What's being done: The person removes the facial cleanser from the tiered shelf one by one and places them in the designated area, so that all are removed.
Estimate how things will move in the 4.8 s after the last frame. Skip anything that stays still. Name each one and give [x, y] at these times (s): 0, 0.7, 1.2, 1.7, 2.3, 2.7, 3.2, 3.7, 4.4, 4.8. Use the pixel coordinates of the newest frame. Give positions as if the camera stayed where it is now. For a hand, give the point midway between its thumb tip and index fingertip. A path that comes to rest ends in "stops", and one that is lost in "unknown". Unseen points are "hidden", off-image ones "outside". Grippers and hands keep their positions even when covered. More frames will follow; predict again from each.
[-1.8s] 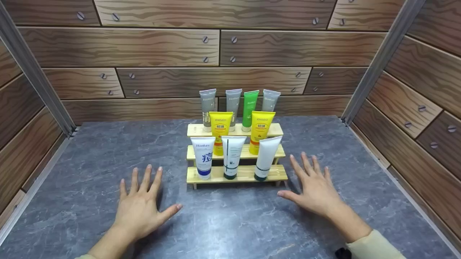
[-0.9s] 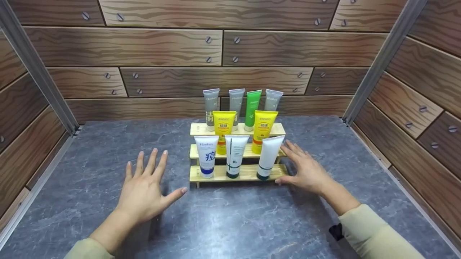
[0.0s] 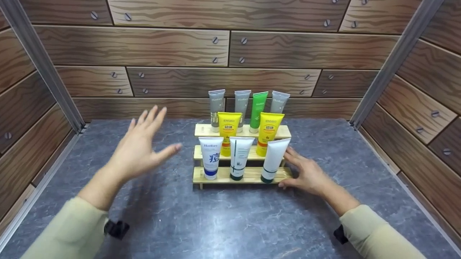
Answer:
gray cleanser tube with white cap: [216, 109] [216, 109] [217, 108] [214, 109] [194, 112] [179, 116] [171, 131] [179, 147] [186, 158] [185, 162]
left hand: [183, 129] [215, 104] [225, 107] [224, 106] [205, 105] [190, 108] [182, 121] [188, 136] [194, 146] [195, 150]

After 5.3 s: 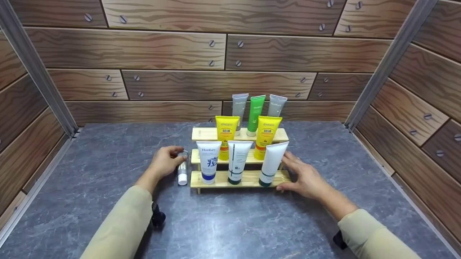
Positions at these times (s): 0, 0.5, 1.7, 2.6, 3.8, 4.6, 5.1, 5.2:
gray cleanser tube with white cap: [239, 111] [239, 111] [239, 111] [239, 111] [239, 111] [239, 111] [231, 108] [229, 107]
left hand: [193, 155] [190, 160] [188, 143] [228, 103] [250, 109] [248, 110] [240, 109] [237, 108]

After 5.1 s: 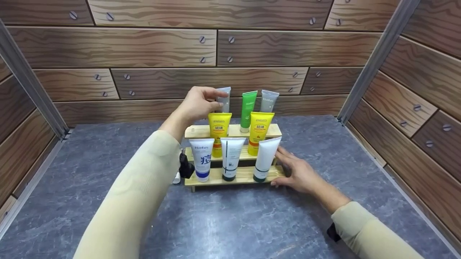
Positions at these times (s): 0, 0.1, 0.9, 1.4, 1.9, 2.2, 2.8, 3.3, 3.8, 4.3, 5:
gray cleanser tube with white cap: [224, 105] [222, 104] [183, 100] [164, 107] [151, 117] [149, 126] [150, 143] [152, 153] [156, 159] [159, 164] [159, 166]
left hand: [232, 105] [229, 104] [195, 95] [175, 101] [164, 110] [162, 119] [163, 134] [165, 143] [169, 149] [171, 154] [171, 155]

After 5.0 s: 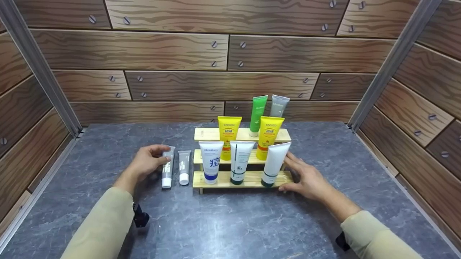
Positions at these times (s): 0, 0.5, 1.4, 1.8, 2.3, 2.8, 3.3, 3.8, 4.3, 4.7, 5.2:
left hand: [180, 157] [179, 158] [180, 158] [179, 159] [179, 158] [176, 159] [173, 149] [187, 124] [225, 100] [254, 101] [269, 107]

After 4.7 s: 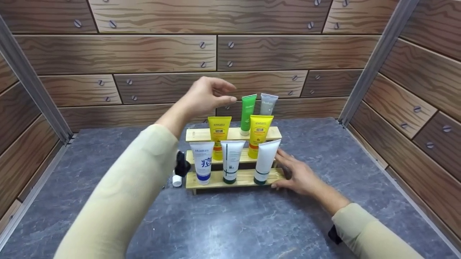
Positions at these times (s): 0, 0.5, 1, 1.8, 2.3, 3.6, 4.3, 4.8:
green cleanser tube with white cap: [247, 114] [247, 113] [247, 114] [244, 115] [231, 96] [163, 99] [152, 121] [146, 137]
left hand: [243, 100] [258, 106] [260, 112] [251, 111] [236, 92] [167, 91] [157, 108] [152, 122]

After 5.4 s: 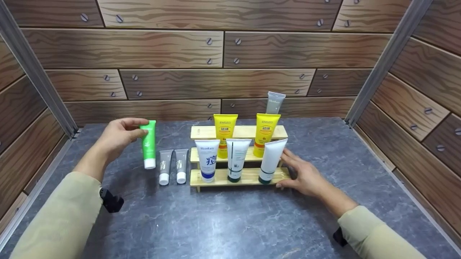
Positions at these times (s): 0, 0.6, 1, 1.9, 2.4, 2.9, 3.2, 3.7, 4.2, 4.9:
green cleanser tube with white cap: [149, 145] [148, 160] [147, 166] [152, 165] [152, 168] [150, 169] stops
left hand: [158, 131] [159, 148] [157, 153] [162, 155] [163, 156] [162, 158] [162, 158] [160, 158] [157, 158] [151, 147]

